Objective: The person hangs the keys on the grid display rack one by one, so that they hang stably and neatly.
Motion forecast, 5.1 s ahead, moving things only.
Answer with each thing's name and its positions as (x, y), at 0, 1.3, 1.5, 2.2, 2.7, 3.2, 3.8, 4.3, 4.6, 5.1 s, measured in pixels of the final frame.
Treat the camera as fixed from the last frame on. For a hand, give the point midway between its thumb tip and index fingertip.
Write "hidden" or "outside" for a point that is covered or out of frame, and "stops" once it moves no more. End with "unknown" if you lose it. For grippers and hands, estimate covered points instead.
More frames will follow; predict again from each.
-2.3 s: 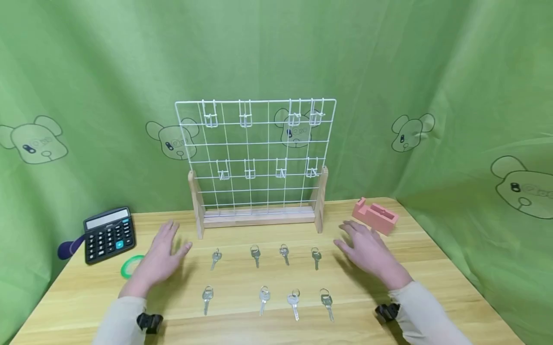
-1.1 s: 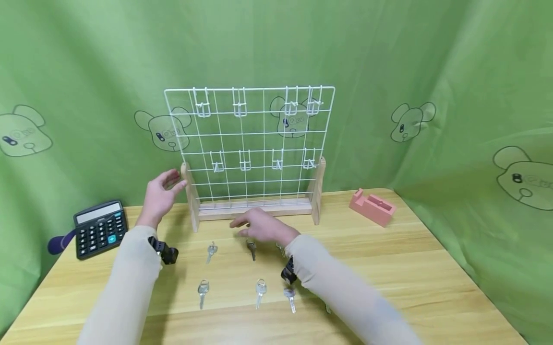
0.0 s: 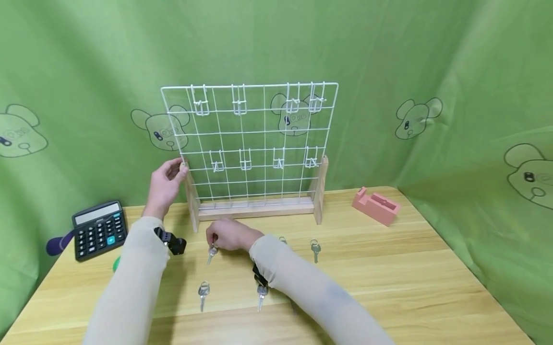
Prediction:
silver key with ring: (213, 253) (218, 225) (218, 216) (215, 184) (213, 168) (205, 148) (198, 121) (198, 114) (201, 115) (203, 112)
right hand: (228, 244) (231, 217) (232, 206) (230, 177) (228, 161) (222, 139) (215, 110) (215, 107) (216, 109) (221, 143)

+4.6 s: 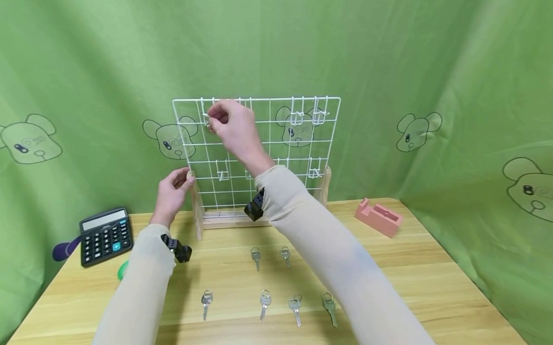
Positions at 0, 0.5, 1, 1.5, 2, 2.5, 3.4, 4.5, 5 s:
right hand: (224, 120) (228, 152) (243, 183) (259, 206) (268, 227) (270, 242) (271, 247) (268, 244) (268, 241)

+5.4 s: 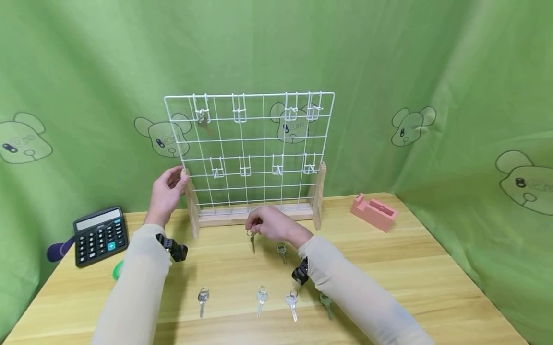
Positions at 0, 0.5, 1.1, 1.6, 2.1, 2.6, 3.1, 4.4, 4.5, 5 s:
silver key with ring: (252, 241) (250, 232) (248, 219) (247, 198) (246, 178) (244, 163) (244, 138) (239, 126) stops
right hand: (263, 230) (263, 221) (263, 208) (262, 188) (261, 170) (260, 151) (260, 125) (258, 117) (260, 118) (271, 144)

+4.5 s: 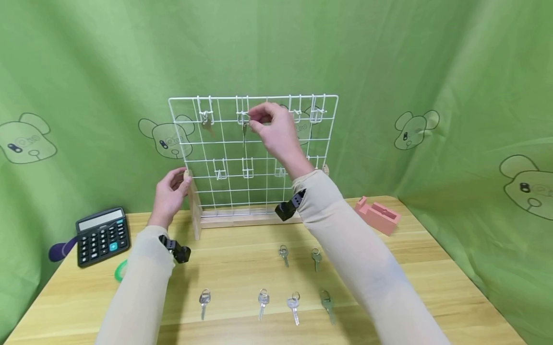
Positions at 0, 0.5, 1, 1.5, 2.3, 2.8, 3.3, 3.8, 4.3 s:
right hand: (263, 120) (274, 146) (284, 181) (293, 202) (299, 229) (298, 237) (298, 242) stops

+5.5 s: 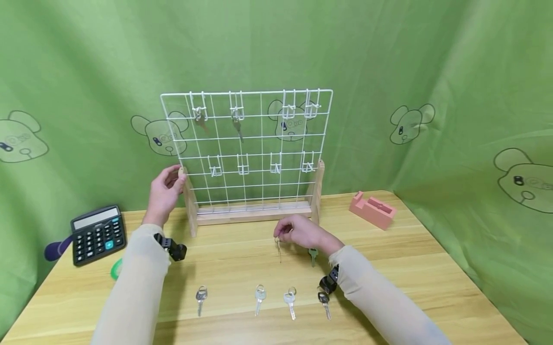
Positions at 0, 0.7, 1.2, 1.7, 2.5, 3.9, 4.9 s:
silver key with ring: (278, 247) (279, 238) (281, 230) (281, 213) (285, 193) (293, 138) (291, 124)
right hand: (291, 237) (292, 227) (294, 217) (295, 205) (300, 181) (312, 127) (311, 110)

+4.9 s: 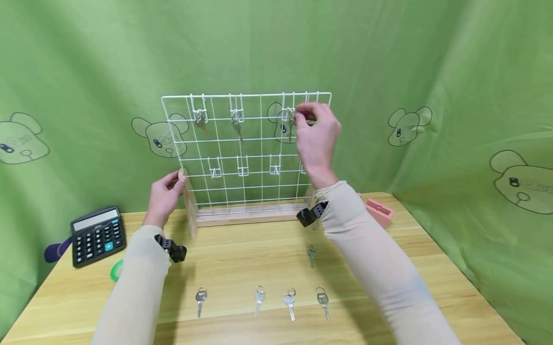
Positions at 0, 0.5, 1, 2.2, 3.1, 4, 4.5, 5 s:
silver key with ring: (312, 254) (312, 254) (312, 254) (312, 254) (312, 253) (313, 253) (310, 245) (309, 240)
right hand: (310, 112) (313, 122) (316, 151) (327, 224) (325, 244) (327, 243) (327, 236) (324, 232)

